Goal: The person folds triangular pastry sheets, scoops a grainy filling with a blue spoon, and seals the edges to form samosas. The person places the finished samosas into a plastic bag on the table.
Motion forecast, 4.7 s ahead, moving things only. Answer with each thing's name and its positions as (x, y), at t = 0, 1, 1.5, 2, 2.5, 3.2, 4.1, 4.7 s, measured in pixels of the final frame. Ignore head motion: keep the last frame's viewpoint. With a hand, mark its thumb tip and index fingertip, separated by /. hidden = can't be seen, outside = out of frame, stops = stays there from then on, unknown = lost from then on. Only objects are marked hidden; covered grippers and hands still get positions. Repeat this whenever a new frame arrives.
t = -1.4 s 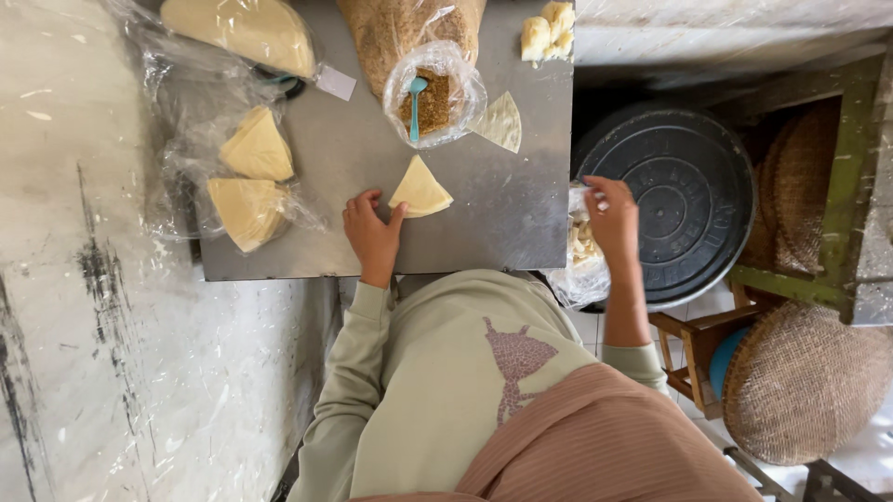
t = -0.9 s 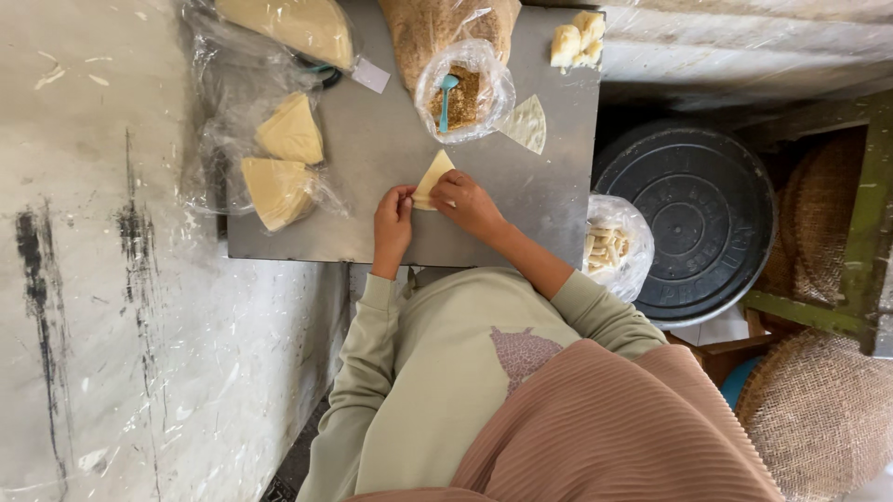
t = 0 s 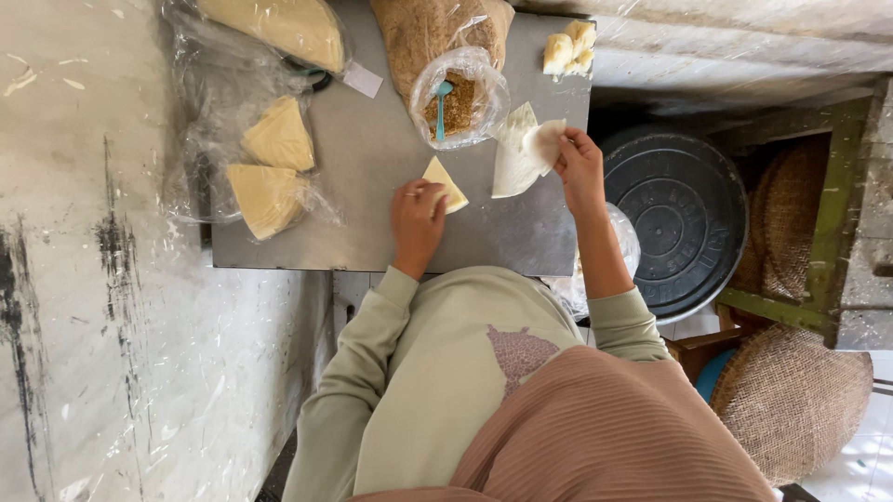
thin triangular pastry sheet: (544, 144) (501, 205) (500, 196) (511, 178) (509, 178) (509, 176) (517, 177) (517, 179)
thin triangular pastry sheet: (513, 167) (515, 143) stops
left hand: (447, 198)/(440, 186) (487, 209)/(481, 200) (493, 210)/(480, 176) (492, 169)/(492, 146) (493, 165)/(484, 145) (498, 167)/(488, 150) (499, 169)/(495, 156) (498, 170)/(494, 157)
right hand: (564, 137)/(553, 131) (523, 180)/(532, 164) (514, 197)/(508, 189) (517, 178)/(527, 154) (521, 174)/(533, 159) (523, 179)/(518, 167) (584, 111)/(571, 66) (604, 104)/(600, 66)

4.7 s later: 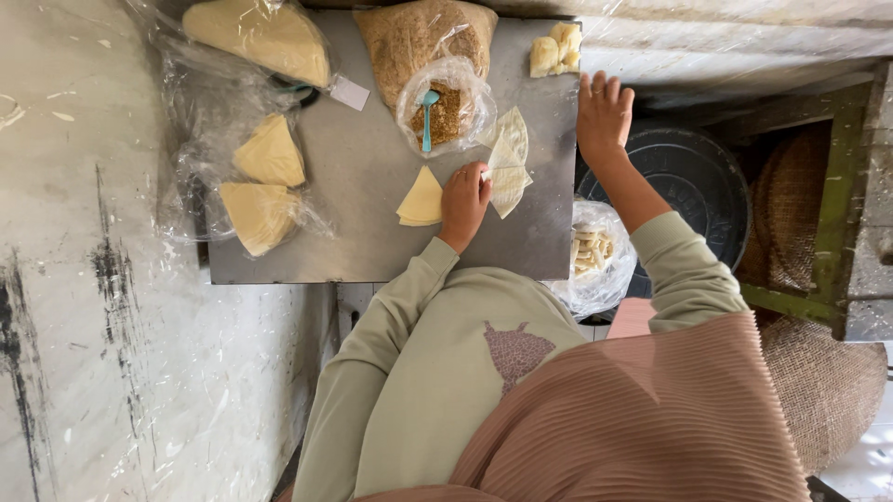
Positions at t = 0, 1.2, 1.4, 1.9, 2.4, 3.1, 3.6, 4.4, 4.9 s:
thin triangular pastry sheet: (509, 188) (506, 191) (503, 193) (504, 191) (505, 191) (505, 192) (501, 208) (507, 196) (504, 190)
small blue spoon: (427, 117) (427, 117) (427, 117) (427, 117) (427, 117) (427, 117) (427, 117) (462, 110) (511, 143)
right hand: (593, 109)/(587, 71) (540, 170)/(504, 149) (536, 172)/(498, 149) (538, 172)/(502, 148) (544, 159)/(494, 139) (543, 175)/(504, 155) (457, 160)/(447, 130) (483, 107)/(472, 104) (546, 143)/(531, 141)

